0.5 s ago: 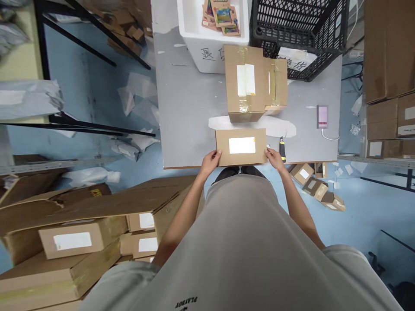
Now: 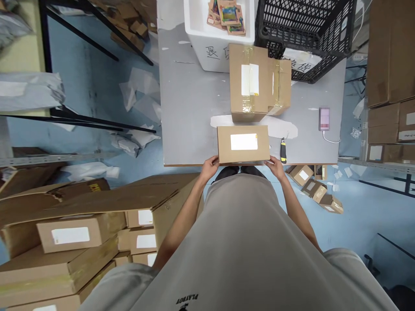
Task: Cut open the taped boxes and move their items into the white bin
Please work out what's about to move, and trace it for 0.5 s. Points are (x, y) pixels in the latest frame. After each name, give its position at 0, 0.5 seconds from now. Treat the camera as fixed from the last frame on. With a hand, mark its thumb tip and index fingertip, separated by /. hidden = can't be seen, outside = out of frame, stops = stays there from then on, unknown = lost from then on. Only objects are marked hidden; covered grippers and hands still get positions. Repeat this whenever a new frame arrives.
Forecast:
left hand: (221, 162)/(224, 157) (219, 144)/(218, 144)
right hand: (263, 160)/(262, 156) (265, 140)/(262, 145)

